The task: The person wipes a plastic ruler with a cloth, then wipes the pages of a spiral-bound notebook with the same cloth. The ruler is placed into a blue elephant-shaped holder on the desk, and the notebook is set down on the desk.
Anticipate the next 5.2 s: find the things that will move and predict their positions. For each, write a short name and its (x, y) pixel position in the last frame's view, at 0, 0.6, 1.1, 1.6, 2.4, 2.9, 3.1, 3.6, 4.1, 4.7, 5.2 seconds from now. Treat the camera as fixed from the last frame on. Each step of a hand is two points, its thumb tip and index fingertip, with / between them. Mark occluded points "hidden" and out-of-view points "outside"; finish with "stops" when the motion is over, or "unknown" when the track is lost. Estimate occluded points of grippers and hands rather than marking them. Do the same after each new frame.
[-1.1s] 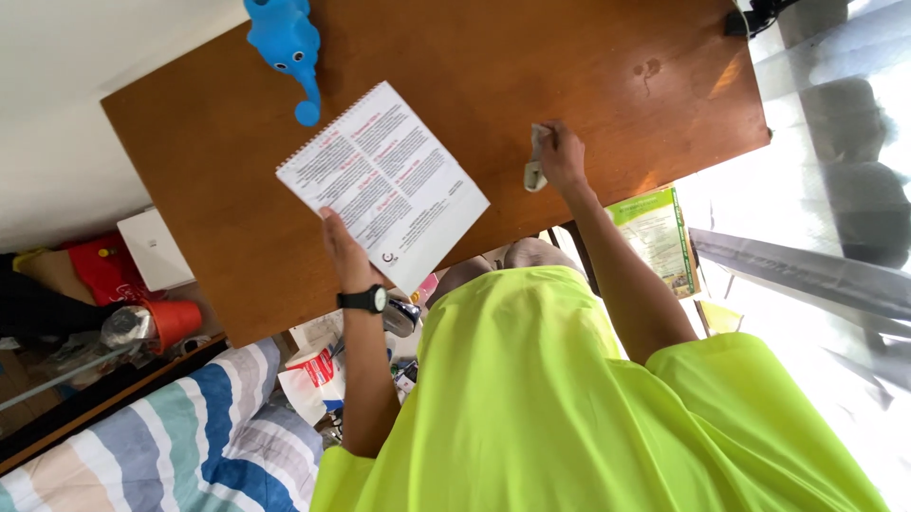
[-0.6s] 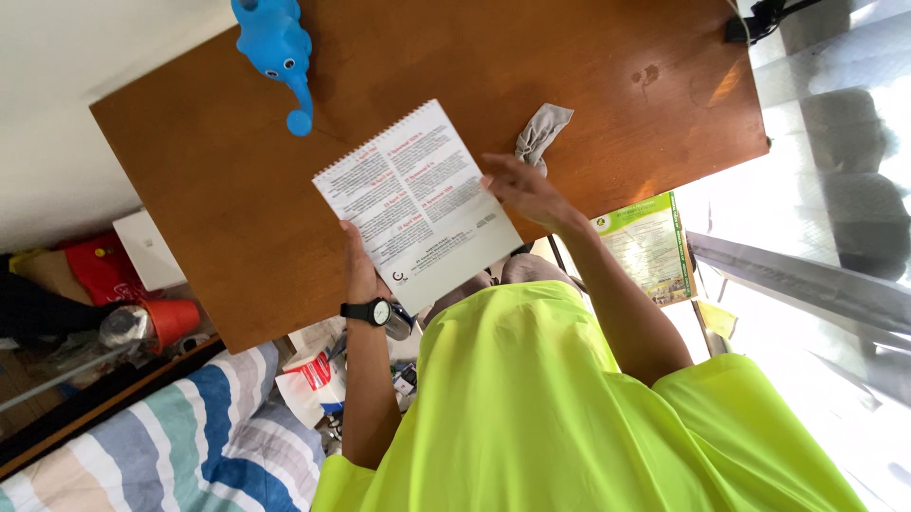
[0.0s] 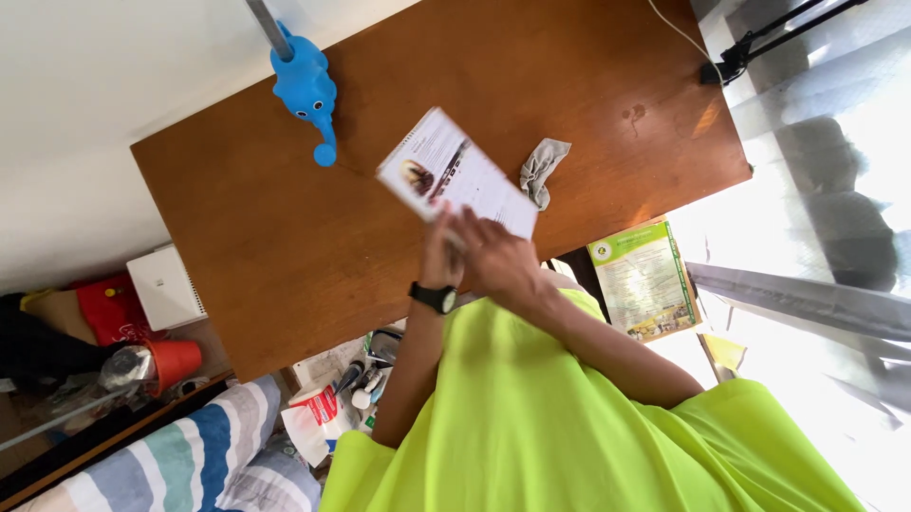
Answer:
white spiral-bound desk calendar: (455, 181) (460, 214) (471, 224) (473, 234) (478, 239) (483, 247) (488, 257) (492, 258) (499, 209) (502, 198) (522, 185)
left hand: (444, 206)/(454, 200) (424, 225)/(438, 212) (430, 244)/(442, 225) (434, 260)/(445, 234) (436, 262)/(448, 236) (433, 265)/(446, 253) (436, 272)/(446, 265) (427, 256)/(449, 243) (435, 256)/(446, 241) (438, 233)/(439, 219) (443, 207)/(449, 200)
right hand: (458, 260)/(451, 216) (531, 208)/(538, 194) (543, 226)/(552, 210) (540, 236)/(554, 221) (532, 237)/(557, 226) (537, 230)/(561, 232) (539, 236)/(561, 237) (552, 233)/(558, 223) (583, 199)/(590, 184) (566, 214)/(582, 211) (570, 196)/(571, 179)

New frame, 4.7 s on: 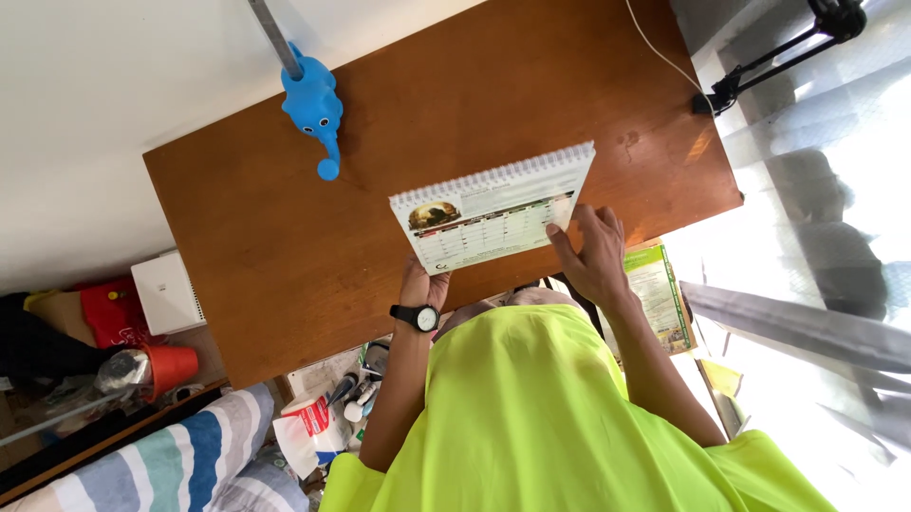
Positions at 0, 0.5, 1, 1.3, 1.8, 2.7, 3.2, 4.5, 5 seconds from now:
white spiral-bound desk calendar: (492, 212) (513, 200) (518, 166) (509, 137) (473, 104) (511, 23) (517, 13) outside (538, 29)
left hand: (431, 245)/(432, 231) (436, 220)/(443, 213) (455, 196)/(456, 191) (446, 169)/(451, 167) (416, 139)/(417, 141) (475, 54)/(470, 67) (475, 47)/(466, 55) (478, 34)/(472, 33) (482, 62)/(481, 61)
right hand: (551, 229)/(567, 226) (556, 212)/(558, 195) (565, 169)/(573, 165) (551, 134)/(560, 133) (514, 102)/(524, 102) (546, 24)/(566, 20) (541, 13)/outside (541, 18)/outside (553, 48)/(582, 31)

